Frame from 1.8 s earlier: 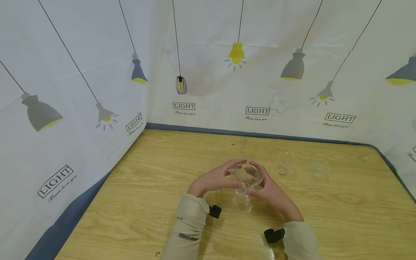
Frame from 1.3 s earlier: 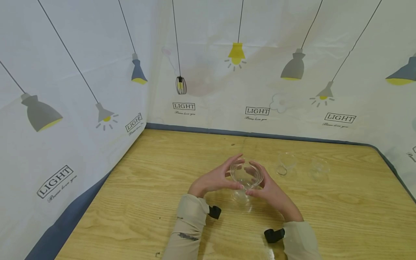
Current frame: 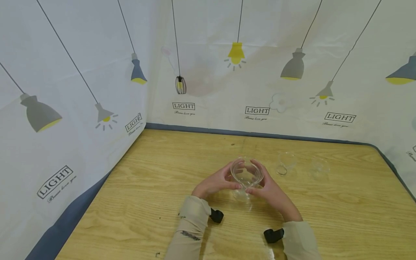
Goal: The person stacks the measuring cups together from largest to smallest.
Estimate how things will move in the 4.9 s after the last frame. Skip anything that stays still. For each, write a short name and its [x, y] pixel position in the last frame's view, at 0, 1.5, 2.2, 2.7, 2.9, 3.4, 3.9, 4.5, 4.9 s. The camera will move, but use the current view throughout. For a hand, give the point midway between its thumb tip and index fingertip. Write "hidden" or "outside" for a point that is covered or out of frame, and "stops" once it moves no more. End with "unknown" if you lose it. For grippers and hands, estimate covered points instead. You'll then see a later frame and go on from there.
right hand: [248, 171] [248, 171] [250, 173] [255, 174] [263, 170] [277, 164] [293, 162] [291, 160] [289, 159]

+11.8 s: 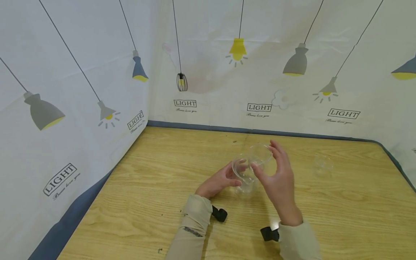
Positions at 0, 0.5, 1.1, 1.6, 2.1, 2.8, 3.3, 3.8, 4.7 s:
medium-small clear measuring cup: [259, 160] [252, 163] [249, 167] [248, 169] [247, 171] [247, 172] stops
right hand: [257, 155] [250, 158] [246, 160] [245, 162] [245, 163] [246, 164] [246, 165] [247, 167] [247, 169]

